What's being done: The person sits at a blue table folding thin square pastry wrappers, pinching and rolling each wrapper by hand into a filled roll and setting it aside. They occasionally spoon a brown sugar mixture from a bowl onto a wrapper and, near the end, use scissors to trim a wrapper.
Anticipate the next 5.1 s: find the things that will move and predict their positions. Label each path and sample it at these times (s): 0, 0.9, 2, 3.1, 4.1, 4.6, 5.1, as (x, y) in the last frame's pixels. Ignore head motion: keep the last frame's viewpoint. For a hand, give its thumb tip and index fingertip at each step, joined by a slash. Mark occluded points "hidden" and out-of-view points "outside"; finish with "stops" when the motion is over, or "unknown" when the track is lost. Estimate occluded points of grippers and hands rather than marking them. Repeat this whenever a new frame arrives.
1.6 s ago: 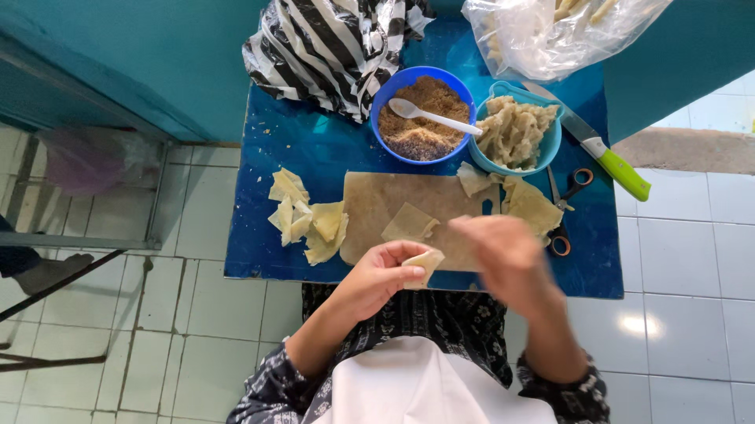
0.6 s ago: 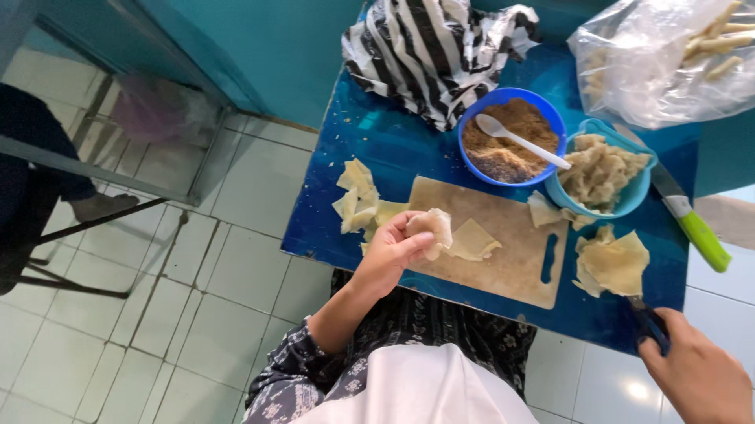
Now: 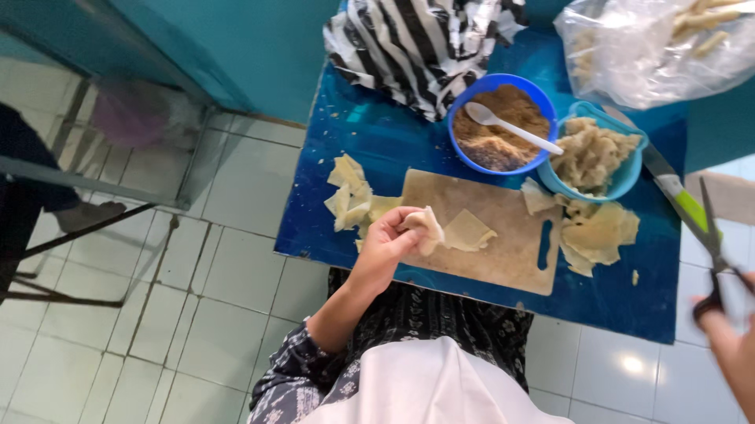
black-handled scissors: (720, 261) (421, 261) (571, 238) stops
folded pale pastry wrapper: (425, 228) (396, 216) (388, 213) stops
thin square pastry wrapper: (467, 232) (467, 232) (467, 232) (467, 232) (455, 233) (450, 235) (457, 231)
left hand: (421, 229)/(425, 213) (396, 214)/(394, 195) (471, 256)/(482, 249) (438, 252)/(456, 238) (438, 228)/(429, 220) (443, 234)/(428, 231) (442, 233)/(431, 232)
right hand: (686, 312)/(689, 285) (432, 284)/(427, 269) (511, 254)/(489, 246) (588, 210)/(589, 197) (492, 245)/(458, 213) (494, 244)/(453, 211) (512, 235)/(493, 203)

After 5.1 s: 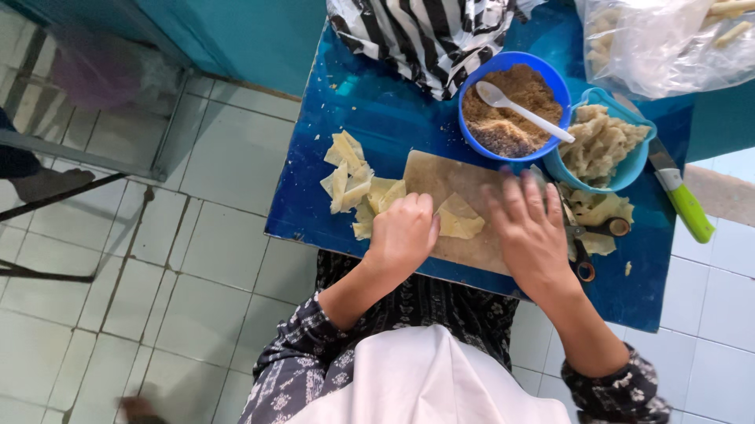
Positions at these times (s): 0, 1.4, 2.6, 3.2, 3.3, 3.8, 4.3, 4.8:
white plastic spoon: (523, 112) (524, 99) (491, 233) (496, 230) (528, 187) (526, 103) stops
left hand: (437, 217)/(426, 216) (433, 219)/(430, 221) (430, 218)/(424, 216) (438, 216)/(438, 212) (438, 215)/(441, 210) (437, 219)/(430, 215) (435, 218)/(435, 206) (446, 225)/(445, 213)
right hand: (508, 222)/(491, 188) (550, 95)/(541, 97) (521, 252)/(522, 242) (530, 273)/(522, 260) (556, 223)/(555, 217) (564, 133)/(561, 124) (442, 254)/(441, 230) (480, 227)/(487, 221)

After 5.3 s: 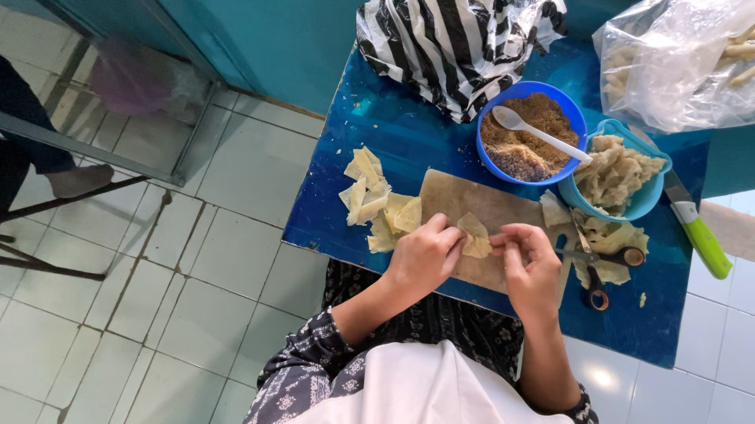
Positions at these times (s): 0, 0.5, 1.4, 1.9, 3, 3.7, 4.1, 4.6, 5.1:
thin square pastry wrapper: (474, 237) (472, 241) (471, 233) (471, 233) (470, 241) (705, 165) hidden hidden hidden
small pastry scrap: hidden hidden hidden hidden hidden hidden hidden (426, 209) (392, 212)
left hand: (464, 242)/(462, 240) (466, 245)/(470, 228) (467, 237)/(462, 229) (465, 234)/(456, 228) (447, 252)/(459, 221) (361, 217)/(356, 185) (371, 213)/(367, 201) (381, 207)/(376, 197) (364, 208)/(365, 198)
right hand: (505, 241)/(503, 230) (480, 243)/(488, 235) (480, 241)/(481, 233) (480, 237)/(482, 231) (479, 263)/(480, 234) (683, 194)/(687, 192) (557, 184)/(547, 175) (442, 219)/(442, 213) (411, 234)/(400, 211)

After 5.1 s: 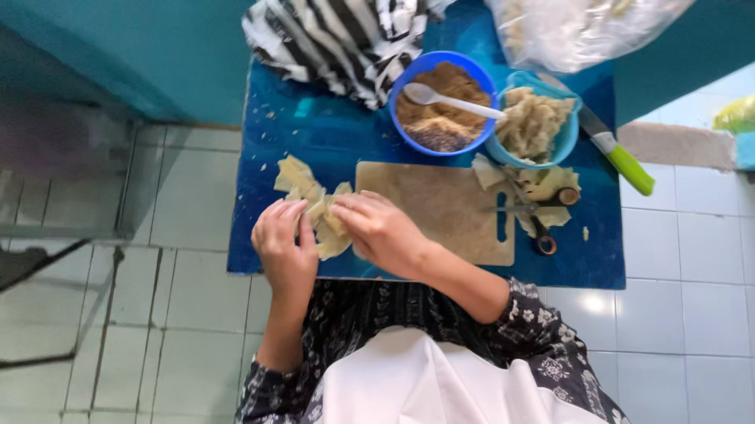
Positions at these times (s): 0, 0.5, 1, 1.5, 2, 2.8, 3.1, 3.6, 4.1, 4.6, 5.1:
thin fan-shaped pastry wrapper: hidden (549, 185) (578, 176) (462, 245) (441, 252) (453, 191) (422, 208) (422, 208) (422, 208) (412, 223) (411, 212)
thin fan-shaped pastry wrapper: hidden hidden hidden hidden (437, 268) (369, 261) (399, 270) (531, 202) (527, 208) stops
left hand: (306, 215)/(303, 204) (305, 218)/(305, 209) (376, 221)/(379, 212) (448, 237)/(456, 221) (424, 250)/(428, 241) (347, 246)/(350, 239) (383, 253)/(385, 249) (403, 207)/(389, 185) (408, 208)/(404, 197) (396, 221)/(387, 204) (395, 212)/(384, 189)
right hand: (358, 228)/(340, 208) (555, 178)/(565, 179) (591, 177)/(590, 176) (479, 232)/(478, 221) (441, 260)/(445, 253) (448, 216)/(449, 212) (450, 239)/(442, 219) (545, 190)/(543, 174) (530, 161)/(524, 149) (450, 215)/(420, 201) (418, 219)/(438, 178)

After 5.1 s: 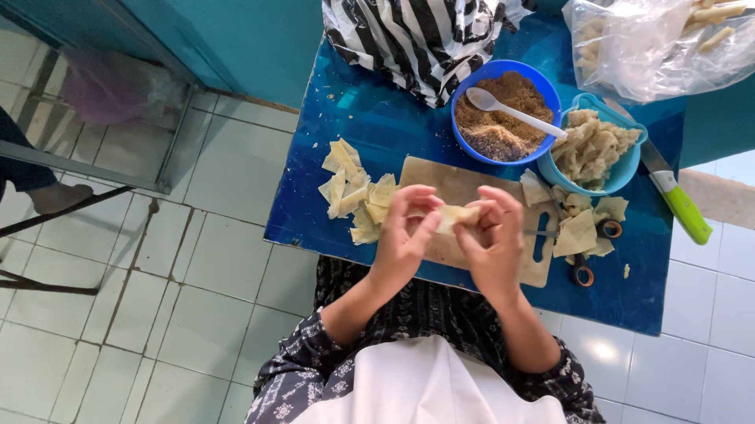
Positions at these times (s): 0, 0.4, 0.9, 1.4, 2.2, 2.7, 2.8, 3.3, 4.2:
thin fan-shaped pastry wrapper: (455, 217) (462, 216) (468, 227) stops
left hand: (436, 214)/(430, 190) (449, 214)/(449, 208) (449, 233)/(442, 212) (447, 233)/(437, 228) (448, 234)/(437, 226) (450, 233)/(441, 230) (446, 231)/(439, 225) (438, 233)/(438, 220) (437, 232)/(437, 216)
right hand: (456, 226)/(485, 189) (491, 242)/(519, 209) (501, 254)/(481, 217) (514, 241)/(488, 207) (577, 220)/(566, 190) (558, 152)/(569, 139) (550, 128)/(563, 120) (536, 90)/(530, 89) (554, 117)/(542, 120)

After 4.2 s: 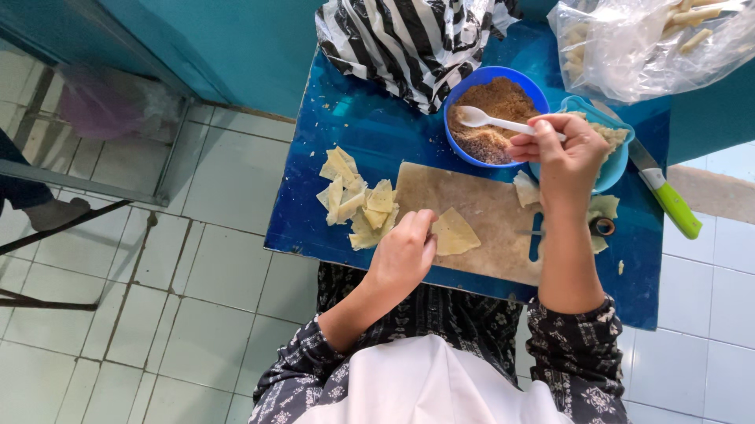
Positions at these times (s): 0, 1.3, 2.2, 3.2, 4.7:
white plastic spoon: (507, 125) (488, 243) (504, 126) stops
left hand: (433, 235)/(433, 219) (437, 238)/(437, 217) (445, 248)/(442, 234) (443, 251)/(447, 237) (441, 243)/(433, 240)
right hand: (543, 120)/(532, 123) (520, 270)/(518, 260) (471, 247)/(477, 240) (454, 240)/(463, 239) (455, 245)/(460, 236)

